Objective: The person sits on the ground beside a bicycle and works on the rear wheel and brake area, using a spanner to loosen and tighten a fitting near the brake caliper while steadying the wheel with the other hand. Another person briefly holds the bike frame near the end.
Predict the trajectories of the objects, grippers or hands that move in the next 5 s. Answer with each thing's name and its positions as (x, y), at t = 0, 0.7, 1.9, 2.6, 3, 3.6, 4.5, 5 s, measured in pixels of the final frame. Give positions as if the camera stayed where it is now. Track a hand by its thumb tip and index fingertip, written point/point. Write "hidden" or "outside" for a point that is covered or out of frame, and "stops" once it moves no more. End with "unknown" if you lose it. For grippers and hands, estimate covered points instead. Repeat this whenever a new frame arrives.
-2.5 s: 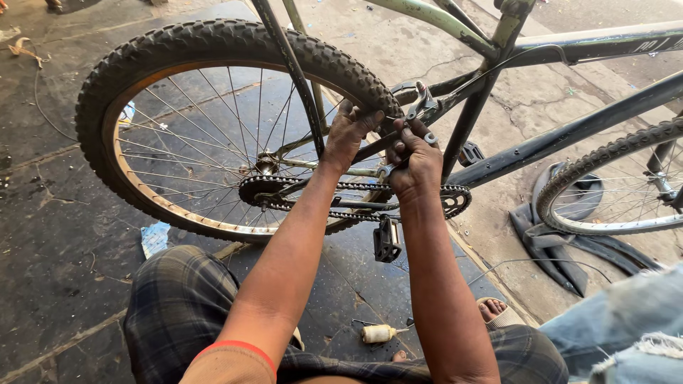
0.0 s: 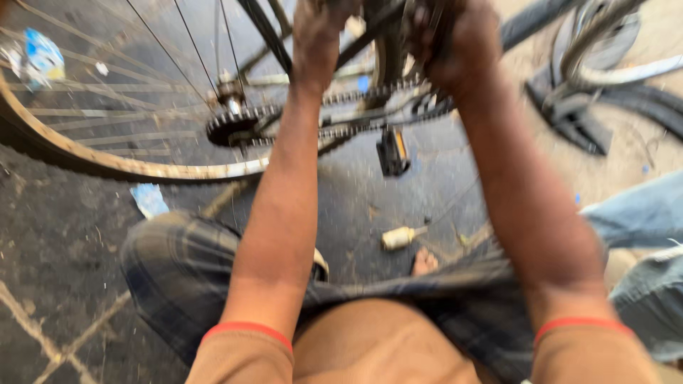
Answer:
black and green bicycle: (427, 43) outside outside outside outside outside stops
left hand: outside/(352, 1) outside outside outside outside outside stops
right hand: outside/(435, 6) (422, 7)/outside (428, 1)/outside (423, 5)/outside (418, 5)/outside (417, 12)/outside stops

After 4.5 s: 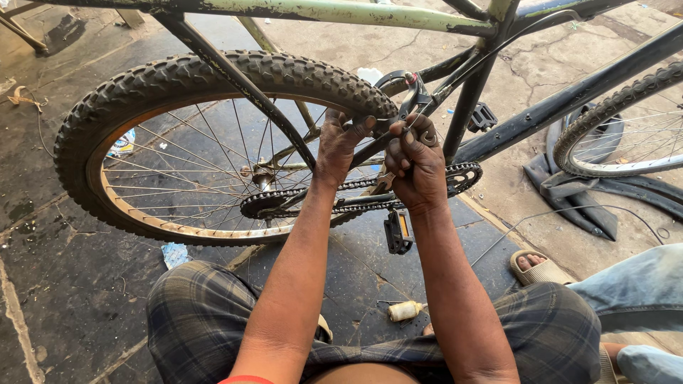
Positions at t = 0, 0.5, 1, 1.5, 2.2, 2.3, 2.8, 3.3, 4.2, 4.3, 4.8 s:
small steel spanner: (399, 166) (399, 165) (401, 164) (396, 166) (393, 165) (392, 165) (393, 163) (394, 163) (384, 178) (385, 181) (393, 179)
right hand: (411, 133)/(412, 120) (412, 134)/(412, 117) (408, 133)/(410, 119) (409, 131)/(411, 117) (405, 130)/(408, 126) (401, 132)/(406, 126) (403, 130)/(409, 124) (401, 129)/(407, 122) (399, 139)/(395, 124) (407, 144)/(405, 130) (414, 142)/(413, 130)

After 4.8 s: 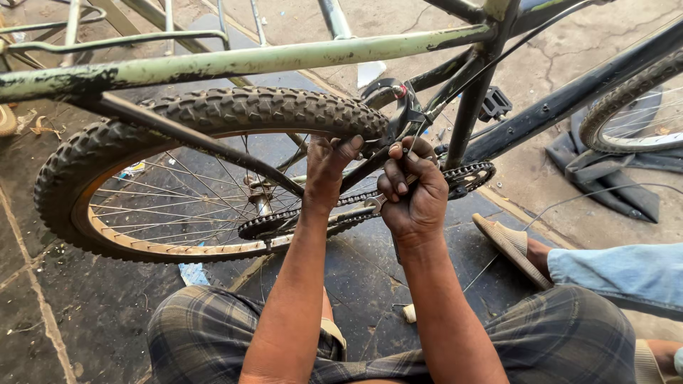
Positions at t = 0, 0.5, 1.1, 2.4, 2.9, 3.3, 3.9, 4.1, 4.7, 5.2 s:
small steel spanner: (393, 196) (399, 185) (396, 180) (391, 192) (392, 192) (393, 189) (391, 186) (395, 185) (408, 182) (409, 176)
thin brake cable: (475, 77) (478, 77) (475, 73) (476, 69) (473, 74) (474, 75) (476, 73) (472, 74) (478, 73) (490, 69)
left hand: (358, 142)/(350, 121) (365, 153)/(348, 140) (403, 140)/(396, 132) (405, 139)/(395, 133) (402, 141)/(396, 136) (402, 143)/(396, 135) (403, 143)/(399, 135) (404, 139)/(400, 131) (366, 157)/(323, 127) (368, 166)/(331, 133)
right hand: (412, 155)/(410, 142) (403, 156)/(402, 143) (383, 158)/(397, 143) (386, 167)/(393, 148) (394, 164)/(392, 155) (398, 162)/(391, 154) (403, 155)/(392, 151) (403, 148)/(395, 148) (412, 138)/(403, 145) (414, 135)/(407, 140)

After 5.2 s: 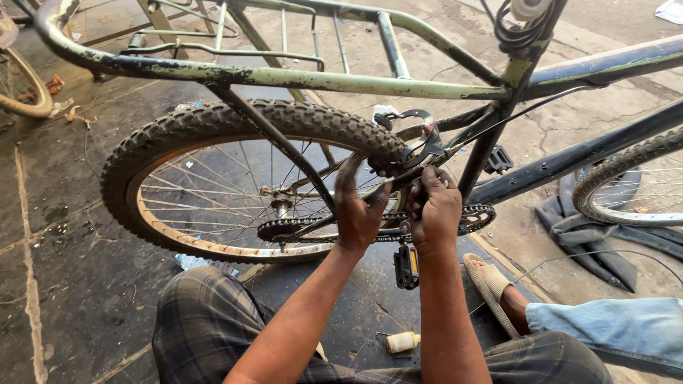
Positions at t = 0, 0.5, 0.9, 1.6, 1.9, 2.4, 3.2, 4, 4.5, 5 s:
small steel spanner: (423, 203) (424, 206) (427, 209) (434, 201) (435, 199) (433, 188) hidden hidden (430, 241) (408, 256)
thin brake cable: (502, 122) (506, 117) (520, 112) (507, 122) (508, 119) (503, 120) (520, 113) (514, 119) (504, 124) (504, 124)
left hand: (389, 185)/(363, 153) (383, 145)/(392, 140) (387, 138)/(391, 132) (397, 158)/(392, 149) (400, 160)/(395, 150) (399, 158)/(395, 149) (401, 156)/(394, 143) (405, 158)/(396, 148) (408, 158)/(400, 148) (381, 157)/(373, 143)
right hand: (432, 168)/(425, 171) (433, 169)/(424, 172) (435, 173)/(425, 177) (433, 169)/(427, 171) (434, 167)/(427, 169) (423, 171)/(418, 166) (434, 161)/(421, 166) (440, 160)/(425, 172) (446, 216)/(446, 204) (408, 227)/(408, 218)

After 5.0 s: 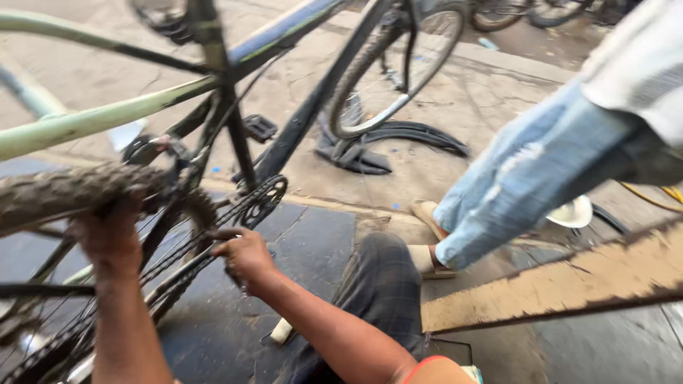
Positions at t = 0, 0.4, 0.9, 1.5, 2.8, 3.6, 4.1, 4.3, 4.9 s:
small steel spanner: (239, 273) hidden hidden hidden hidden (212, 187) (206, 184) (208, 185) hidden
black and green bicycle: (237, 139) (234, 129) (234, 127) (231, 122) (234, 124) (226, 123) (226, 118) (229, 123) (231, 121)
thin brake cable: (222, 123) (234, 108) (237, 92) (231, 85) hidden (225, 106) (229, 101) (229, 99) (242, 95)
left hand: (135, 198)/(113, 186) (139, 188)/(108, 172) (134, 177)/(123, 171) (125, 137)/(109, 127) (155, 177)/(152, 163) (164, 171)/(148, 162) (163, 171)/(148, 164) stops
right hand: (221, 247)/(216, 239) (183, 202)/(179, 196) (170, 175)/(176, 174) (156, 172)/(160, 165) (176, 175)/(186, 158) (178, 176)/(186, 167) (174, 174)/(190, 166) (170, 172)/(186, 167) (224, 130)/(228, 135)

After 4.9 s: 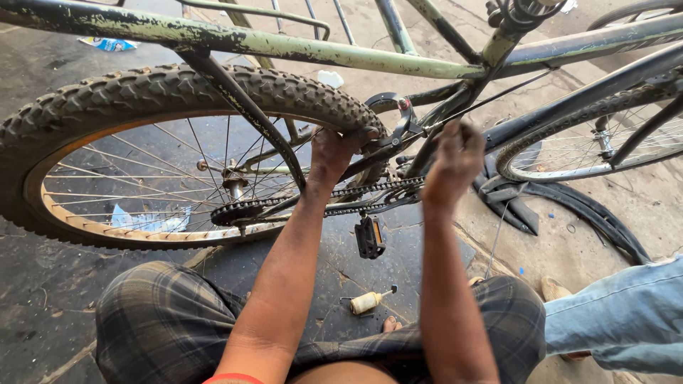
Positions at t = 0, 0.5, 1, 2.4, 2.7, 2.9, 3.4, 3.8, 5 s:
small steel spanner: hidden hidden (400, 178) (406, 159) (522, 132) (599, 114) outside hidden hidden
black and green bicycle: (448, 117) (447, 120) (452, 115) (440, 123) (433, 125) (424, 130) (408, 135) (417, 131) (434, 126)
thin brake cable: (491, 99) (492, 99) (486, 100) (477, 96) (483, 93) (483, 93) (505, 90) (485, 103) (463, 121)
left hand: (372, 134)/(363, 124) (372, 133)/(362, 120) (372, 134)/(364, 122) (356, 129)/(352, 125) (348, 129)/(340, 118) (340, 131)/(330, 114) (327, 128)/(317, 114) (337, 124)/(326, 108) (348, 148)/(345, 135)
right hand: (451, 122)/(447, 127) (446, 125)/(448, 132) (412, 137)/(410, 144) (398, 144)/(408, 137) (602, 94)/(584, 101) outside outside outside (393, 157)/(389, 147)

